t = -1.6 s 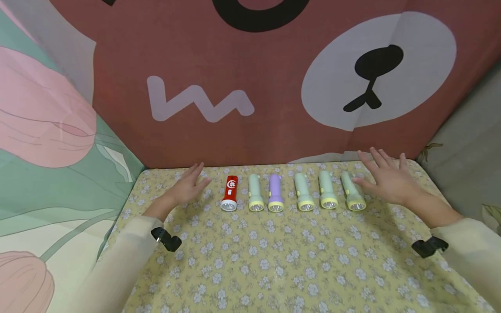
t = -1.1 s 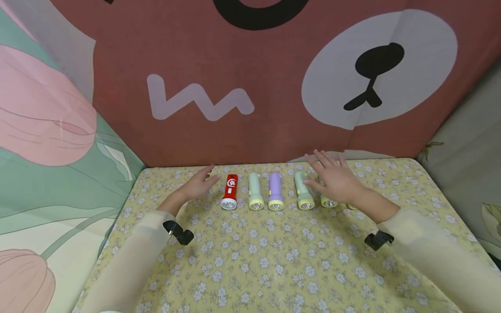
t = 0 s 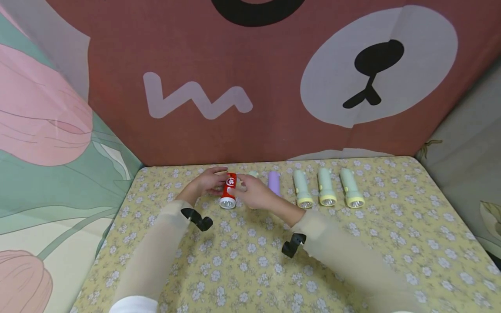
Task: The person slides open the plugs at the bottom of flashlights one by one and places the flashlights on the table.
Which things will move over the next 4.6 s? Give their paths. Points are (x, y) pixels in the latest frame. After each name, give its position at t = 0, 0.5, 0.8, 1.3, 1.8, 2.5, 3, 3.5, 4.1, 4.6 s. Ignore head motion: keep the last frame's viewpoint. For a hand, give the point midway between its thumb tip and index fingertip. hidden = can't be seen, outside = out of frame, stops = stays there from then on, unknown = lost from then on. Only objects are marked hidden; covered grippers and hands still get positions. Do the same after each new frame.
red flashlight: (229, 190) (228, 189) (228, 190) (228, 190) (227, 190) (228, 186) (230, 185) (235, 182) (238, 182) (241, 185)
left hand: (230, 173) (232, 176) (231, 176) (230, 176) (230, 177) (228, 171) (231, 170) (234, 167) (238, 168) (241, 172)
right hand: (233, 183) (224, 197) (225, 195) (228, 194) (227, 193) (228, 188) (233, 189) (238, 185) stops

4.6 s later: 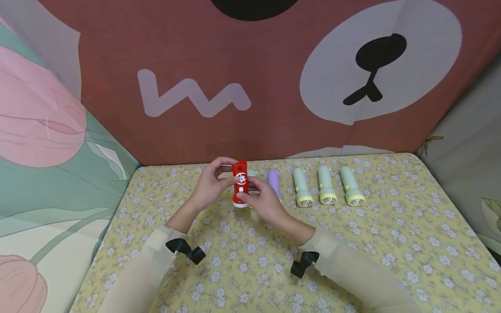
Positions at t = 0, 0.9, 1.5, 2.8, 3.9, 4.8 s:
red flashlight: (240, 184) (242, 187) (242, 189) stops

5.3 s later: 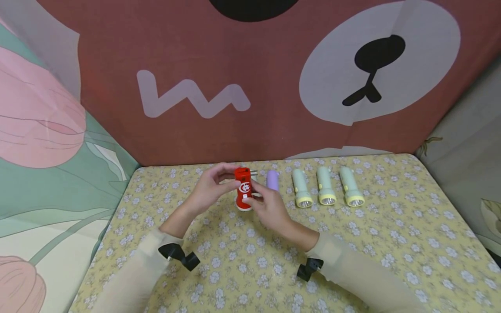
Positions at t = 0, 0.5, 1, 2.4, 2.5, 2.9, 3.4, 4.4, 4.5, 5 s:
red flashlight: (244, 189) (243, 187) (238, 182) (217, 177) (214, 177) (205, 178) (198, 182) (194, 190) stops
left hand: (243, 177) (241, 172) (233, 161) (211, 162) (209, 162) (199, 164) (194, 169) (193, 179) stops
right hand: (244, 189) (244, 188) (242, 188) (220, 187) (217, 187) (205, 187) (198, 189) (196, 197) stops

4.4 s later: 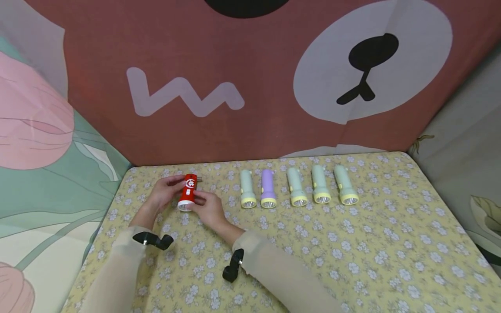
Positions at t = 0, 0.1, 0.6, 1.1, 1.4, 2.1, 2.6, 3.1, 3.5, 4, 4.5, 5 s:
left hand: (187, 179) (188, 179) (187, 178) (187, 178) (187, 178) (186, 177) (180, 172) (189, 168) (205, 165) (223, 167) (237, 170) (242, 172)
right hand: (190, 198) (190, 198) (190, 198) (190, 197) (190, 197) (190, 197) (195, 195) (204, 198) (224, 191) (239, 189) (242, 192) (243, 193)

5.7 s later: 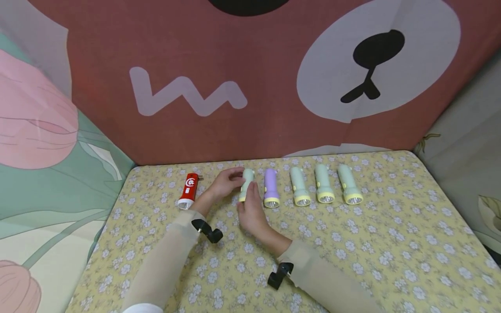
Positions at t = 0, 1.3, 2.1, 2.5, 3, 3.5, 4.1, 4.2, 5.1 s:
left hand: (247, 174) (243, 171) (240, 169) (239, 168) (241, 168) (240, 166) (244, 166) (244, 167) (248, 172)

